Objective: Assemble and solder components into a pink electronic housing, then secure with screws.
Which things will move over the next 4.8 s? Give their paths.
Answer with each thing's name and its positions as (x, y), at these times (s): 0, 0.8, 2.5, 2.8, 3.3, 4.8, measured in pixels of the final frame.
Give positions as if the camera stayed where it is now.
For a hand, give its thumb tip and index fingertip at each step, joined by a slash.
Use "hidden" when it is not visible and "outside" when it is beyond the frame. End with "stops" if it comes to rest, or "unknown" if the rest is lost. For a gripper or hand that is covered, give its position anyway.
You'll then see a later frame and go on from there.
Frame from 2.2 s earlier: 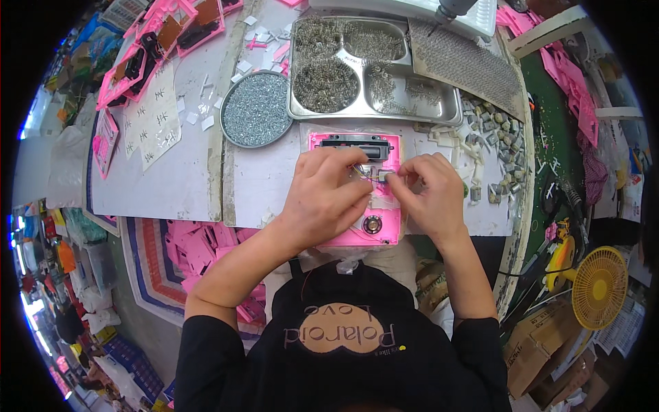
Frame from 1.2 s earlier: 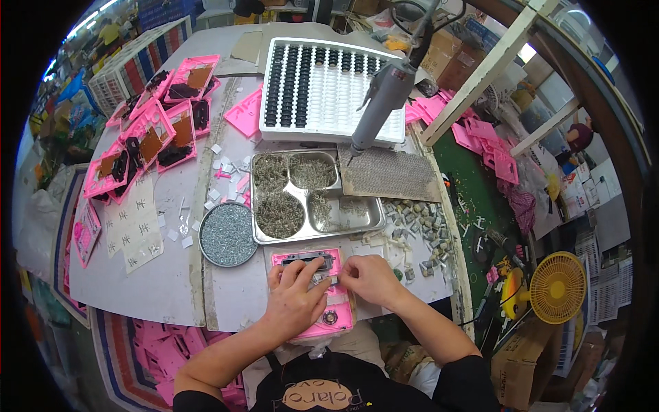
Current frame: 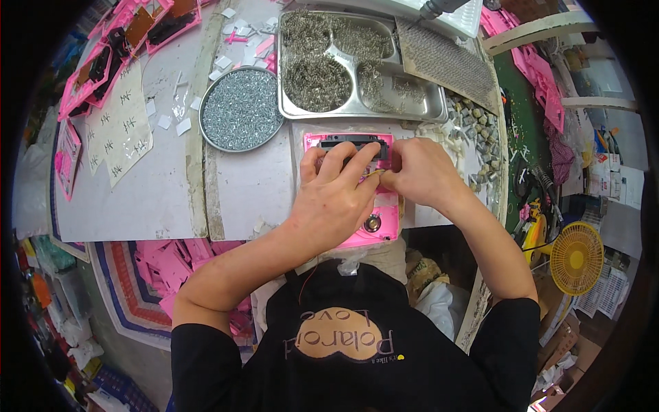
pink plastic cover: (531, 62) (531, 62) (531, 62) (531, 62) (546, 65) (441, 151)
left hand: (367, 196)/(375, 179) (366, 199)/(375, 178) (358, 175)/(357, 162) (340, 192)/(334, 182) (325, 184)/(321, 177) (365, 188)/(374, 172)
right hand: (387, 176)/(403, 165) (393, 170)/(394, 178) (508, 84)/(509, 84) (505, 76)/(506, 74) (531, 73)/(539, 69) (470, 214)/(487, 177)

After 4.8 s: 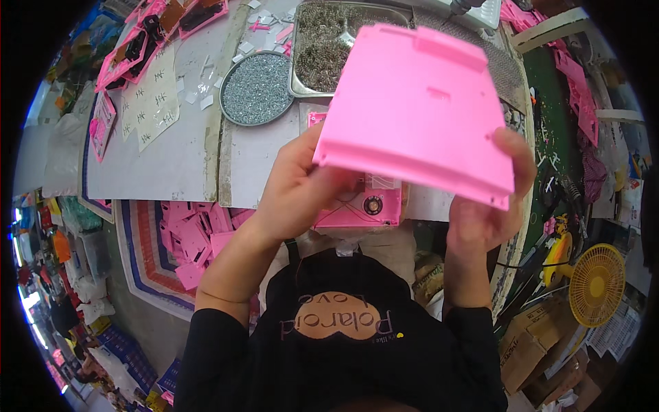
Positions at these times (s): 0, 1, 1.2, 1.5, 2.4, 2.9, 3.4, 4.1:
pink plastic cover: (417, 113) (563, 112) (549, 107) stops
black-handled soldering iron: (575, 208) (575, 208) (575, 208) (575, 208) (484, 229) (444, 230) (440, 225) (443, 214)
left hand: (354, 160)/(370, 147) (360, 181)/(362, 176) (360, 182)/(362, 178) (367, 186)/(367, 182) (373, 194)/(371, 186) stops
right hand: (466, 198)/(485, 154) (561, 131)/(565, 125) (543, 127)/(543, 123) (568, 212)/(565, 211) (492, 239)/(492, 221) (436, 234)/(442, 221) (432, 229)/(436, 216) (435, 215)/(438, 207)

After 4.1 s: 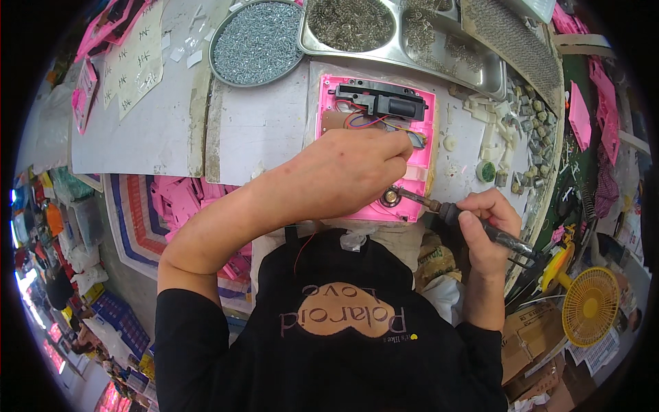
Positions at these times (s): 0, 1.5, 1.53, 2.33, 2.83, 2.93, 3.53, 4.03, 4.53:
black-handled soldering iron: (472, 221) (471, 236) (471, 236) (479, 240) (579, 285) (581, 276) (577, 222) stops
left hand: (389, 179)/(388, 171) (383, 186)/(383, 178) (384, 186)/(383, 179) (384, 186)/(384, 179) (368, 186)/(373, 180) (364, 183)/(371, 176) (355, 174)/(365, 170) (360, 175)/(372, 168) (356, 183)/(368, 175)
right hand: (458, 215)/(462, 206) (455, 232)/(465, 219) (454, 232)/(464, 220) (469, 240)/(479, 226) (588, 284)/(585, 283) (591, 270)/(588, 270) (557, 233)/(560, 218) (408, 207)/(410, 195) (386, 210)/(389, 199)

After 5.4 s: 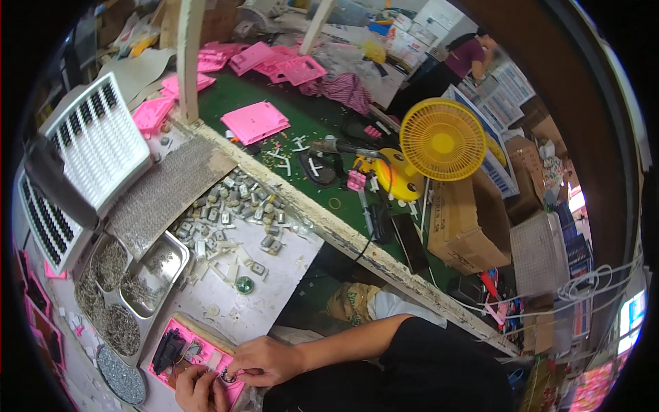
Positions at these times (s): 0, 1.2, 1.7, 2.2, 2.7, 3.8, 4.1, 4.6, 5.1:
pink plastic cover: (254, 122) (254, 122) (254, 122) (254, 122) (254, 122) (237, 127) (143, 372) (198, 360) (195, 368)
left hand: (215, 382)/(212, 377) (211, 385)/(205, 377) (221, 382)/(213, 371) (219, 382)/(213, 371) (222, 383)/(214, 371) (178, 400)/(181, 379) (119, 387)/(134, 364) (205, 383)/(159, 369) (210, 391)/(171, 382)
right hand: (242, 378)/(235, 374) (249, 365)/(242, 360) (237, 373)/(238, 366) (202, 340)/(207, 330) (198, 337)/(208, 330) (263, 133)/(263, 118) (168, 336)/(133, 329) (248, 349)/(225, 322) (234, 357)/(203, 347)

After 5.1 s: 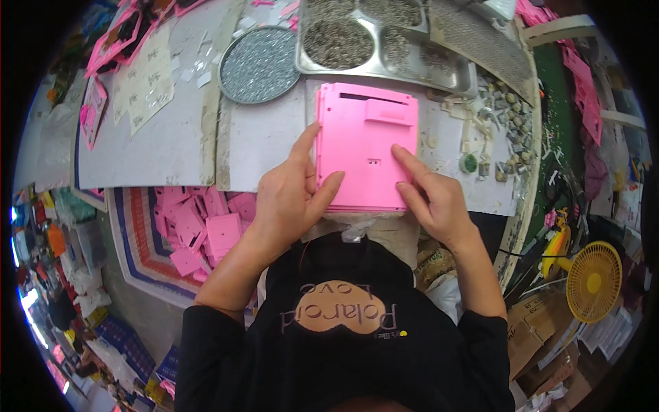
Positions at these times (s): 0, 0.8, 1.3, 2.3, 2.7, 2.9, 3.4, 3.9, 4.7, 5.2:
left hand: (339, 176)/(316, 126) (330, 216)/(322, 157) (331, 217)/(317, 166) (257, 77)/(251, 77) (261, 69)/(252, 72) (312, 96)/(297, 100) (332, 115)/(315, 112) (262, 72)/(257, 72) (396, 161)/(399, 149) (255, 84)/(252, 82)
right hand: (401, 186)/(398, 148) (347, 188)/(325, 153) (340, 203)/(322, 179) (294, 63)/(289, 56) (270, 51)/(272, 48) (279, 41)/(278, 35) (427, 95)/(429, 95) (421, 104)/(416, 96) (421, 108)/(416, 92) (288, 61)/(283, 59)

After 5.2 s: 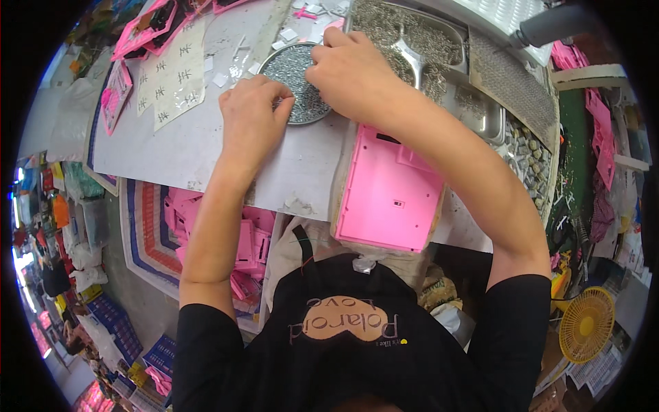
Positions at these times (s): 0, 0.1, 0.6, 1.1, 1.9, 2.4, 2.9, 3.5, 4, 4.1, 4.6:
gray electric screwdriver: (554, 25) (554, 25) (554, 25) (554, 25) hidden hidden hidden (549, 279) (542, 236) (552, 220) (524, 306)
left hand: (289, 102)/(286, 99) (287, 100)/(284, 98) (280, 88)/(267, 98) (285, 122)/(281, 121) (337, 189)/(335, 189) (338, 209)/(339, 209) (360, 221)/(358, 218) (397, 232)/(407, 222) (336, 124)/(331, 106) (313, 95)/(307, 84) (387, 200)/(388, 192)
right hand: (326, 84)/(321, 80) (317, 81)/(315, 79) (314, 68)/(312, 67) (295, 67)/(296, 69) (439, 223)/(442, 215) (416, 230)/(421, 218) (573, 90)/(576, 64) (515, 315)/(540, 251) (504, 254)/(521, 181) (515, 237)/(527, 166) (473, 311)/(493, 280)

